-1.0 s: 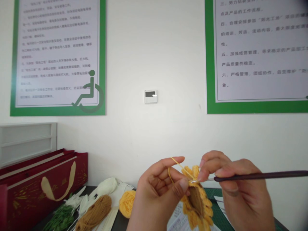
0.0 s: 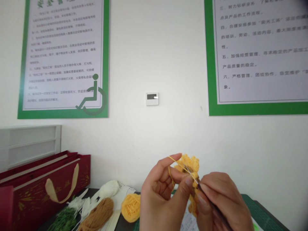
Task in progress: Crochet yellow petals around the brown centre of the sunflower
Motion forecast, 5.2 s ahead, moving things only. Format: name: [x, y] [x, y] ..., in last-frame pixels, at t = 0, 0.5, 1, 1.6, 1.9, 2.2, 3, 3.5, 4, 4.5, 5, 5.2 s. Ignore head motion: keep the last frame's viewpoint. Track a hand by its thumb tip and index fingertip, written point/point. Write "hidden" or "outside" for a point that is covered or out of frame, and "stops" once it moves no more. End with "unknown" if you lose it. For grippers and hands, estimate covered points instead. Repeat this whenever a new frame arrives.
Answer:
crochet hook with dark red handle: [213, 205] [220, 170] [207, 191] [229, 180] [212, 196] [239, 174] [201, 180] [226, 171] [244, 177] [243, 213] [228, 211] [223, 210]
yellow and brown crocheted sunflower: [192, 183] [197, 198] [203, 190] [210, 210] [205, 209] [203, 213] [197, 200] [204, 215] [199, 210] [196, 208] [200, 202] [197, 198]
left hand: [194, 175]/[181, 156] [199, 180]/[187, 165] [206, 188]/[196, 164] [201, 186]/[190, 166] [210, 194]/[201, 172] [204, 198]/[199, 183] [197, 183]/[185, 160] [202, 188]/[191, 167] [198, 183]/[190, 170] [195, 182]/[188, 170] [200, 186]/[191, 167] [199, 185]/[188, 162]
right hand: [199, 190]/[198, 194] [210, 165]/[210, 181] [212, 190]/[216, 195] [209, 177]/[210, 179] [210, 200]/[216, 200] [234, 171]/[230, 181] [202, 184]/[200, 188] [221, 175]/[219, 176] [222, 182]/[221, 181] [211, 193]/[211, 204] [208, 191]/[202, 209] [204, 194]/[204, 201]

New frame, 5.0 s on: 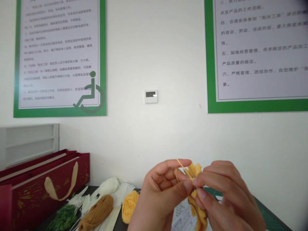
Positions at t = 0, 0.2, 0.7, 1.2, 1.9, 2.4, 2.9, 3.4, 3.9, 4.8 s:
crochet hook with dark red handle: [226, 204] [221, 203] [238, 197] [210, 162] [225, 199] [219, 200] [224, 196] [216, 196] [225, 167] [248, 180]
yellow and brown crocheted sunflower: [198, 197] [195, 193] [191, 198] [194, 197] [186, 194] [186, 194] [187, 194] [189, 194] [200, 200] [194, 193]
left hand: [198, 181]/[189, 163] [197, 180]/[187, 158] [188, 172]/[180, 160] [188, 172]/[184, 165] [190, 172]/[181, 160] [193, 173]/[184, 163] [192, 174]/[182, 160] [191, 173]/[178, 153] [197, 178]/[183, 155] [191, 174]/[183, 158]
right hand: [206, 186]/[200, 203] [202, 188]/[202, 196] [206, 180]/[204, 179] [203, 160]/[202, 173] [205, 190]/[206, 192] [203, 190]/[198, 198] [204, 186]/[204, 190] [193, 180]/[194, 182] [210, 170]/[210, 170] [220, 178]/[218, 179]

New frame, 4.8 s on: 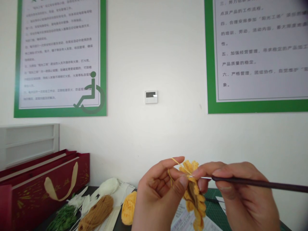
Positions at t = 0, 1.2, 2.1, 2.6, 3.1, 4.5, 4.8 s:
crochet hook with dark red handle: [248, 182] [210, 199] [223, 171] [232, 202] [235, 172] [207, 163] [210, 164]
yellow and brown crocheted sunflower: [194, 194] [190, 184] [190, 200] [205, 206] [201, 213] [199, 206] [202, 204]
left hand: [191, 175]/[183, 159] [193, 175]/[181, 157] [192, 174]/[185, 163] [205, 189]/[198, 166] [198, 203]/[198, 185] [204, 184]/[192, 169] [199, 175]/[187, 161]
right hand: [220, 179]/[218, 180] [197, 183]/[197, 188] [206, 166]/[205, 172] [219, 195]/[219, 193] [233, 173]/[224, 179] [202, 163]/[198, 169] [201, 163]/[194, 167]

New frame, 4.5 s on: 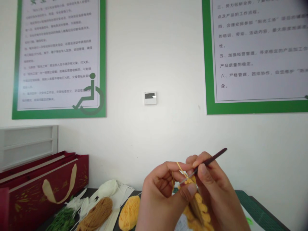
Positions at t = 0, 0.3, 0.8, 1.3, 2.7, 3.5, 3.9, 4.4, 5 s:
crochet hook with dark red handle: [205, 164] [208, 165] [207, 166] [208, 165] [211, 171] stops
left hand: [201, 185]/[190, 170] [196, 177]/[185, 162] [191, 178]/[185, 168] [195, 181]/[184, 163] [193, 181]/[183, 162] [192, 179]/[181, 161] stops
right hand: [200, 164]/[195, 170] [199, 164]/[192, 168] [200, 167]/[195, 172] [200, 165]/[197, 172] [198, 171]/[194, 174] [198, 170]/[194, 174] [196, 173]/[193, 176] stops

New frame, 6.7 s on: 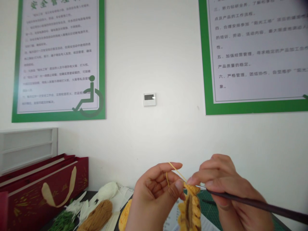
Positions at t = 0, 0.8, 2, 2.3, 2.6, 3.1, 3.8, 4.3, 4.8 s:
crochet hook with dark red handle: [245, 201] [226, 168] [244, 194] [208, 208] [199, 200] [196, 192] [212, 174] [238, 188] [215, 170]
yellow and brown crocheted sunflower: [190, 210] [192, 210] [191, 208] [190, 208] [188, 207] [190, 198] [190, 200] [200, 207] [188, 210]
left hand: [189, 179]/[181, 167] [191, 182]/[181, 166] [190, 181]/[181, 165] [192, 180]/[180, 165] [194, 183]/[180, 165] [199, 183]/[180, 162] [192, 179]/[181, 166] [198, 197]/[192, 171] [193, 184]/[186, 168]
right hand: [216, 194]/[205, 190] [214, 170]/[206, 173] [212, 187]/[206, 186] [206, 191]/[197, 198] [200, 195]/[195, 206] [193, 190]/[195, 198] [199, 172]/[201, 179] [218, 184]/[213, 186] [200, 172]/[197, 174]

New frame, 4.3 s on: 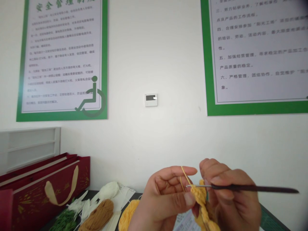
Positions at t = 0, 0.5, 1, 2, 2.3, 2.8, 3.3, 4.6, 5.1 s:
crochet hook with dark red handle: [241, 188] [217, 171] [224, 170] [243, 194] [239, 198] [225, 213] [222, 205] [228, 204] [230, 199]
yellow and brown crocheted sunflower: [203, 207] [191, 209] [191, 208] [193, 213] [192, 213] [192, 212] [193, 212] [203, 211] [194, 208]
left hand: [201, 197]/[194, 172] [195, 184]/[189, 168] [195, 183]/[185, 167] [198, 186]/[188, 170] [199, 186]/[187, 170] [197, 183]/[185, 168] [197, 183]/[184, 167] [208, 183]/[189, 166] [202, 183]/[183, 162]
right hand: [220, 185]/[215, 186] [202, 172]/[199, 174] [211, 173]/[205, 173] [220, 190]/[219, 186] [218, 195]/[217, 190] [210, 202]/[207, 194] [206, 195]/[207, 190] [211, 194]/[212, 189] [203, 186]/[203, 185]

